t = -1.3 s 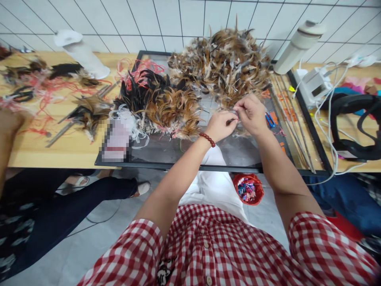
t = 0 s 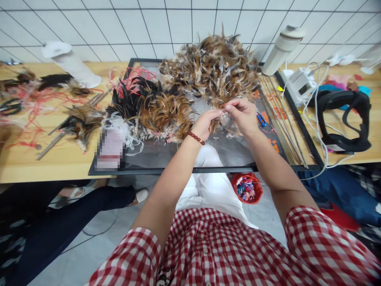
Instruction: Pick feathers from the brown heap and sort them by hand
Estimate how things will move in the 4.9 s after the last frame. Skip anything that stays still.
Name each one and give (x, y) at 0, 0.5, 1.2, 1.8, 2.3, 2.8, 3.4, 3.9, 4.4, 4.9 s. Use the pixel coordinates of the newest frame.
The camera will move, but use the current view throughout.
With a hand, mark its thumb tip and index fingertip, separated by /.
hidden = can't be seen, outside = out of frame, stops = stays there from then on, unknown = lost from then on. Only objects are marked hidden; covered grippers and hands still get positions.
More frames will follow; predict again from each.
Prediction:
left hand: (224, 111)/(222, 113) (231, 117)/(226, 121) (218, 114)/(218, 118) (215, 114)/(219, 116) (215, 113)/(218, 117) (223, 112)/(220, 112) (224, 115)/(222, 116) (220, 114)/(221, 120) (218, 113)/(219, 113) (222, 112)/(217, 108)
right hand: (225, 105)/(225, 108) (226, 111)/(227, 111) (221, 109)/(222, 110) (225, 104)/(226, 107) (221, 105)/(223, 110) (226, 97)/(229, 106) (223, 104)/(226, 108) (219, 109)/(220, 109) (217, 114)/(222, 117) (215, 117)/(216, 108)

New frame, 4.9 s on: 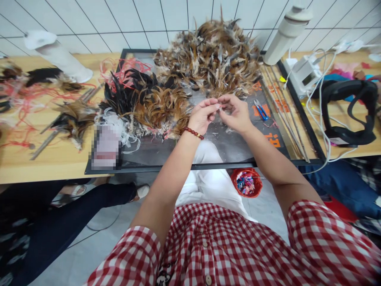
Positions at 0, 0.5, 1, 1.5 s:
right hand: (214, 112)/(215, 102) (220, 104)/(218, 98) (222, 101)/(220, 105) (223, 104)/(223, 106)

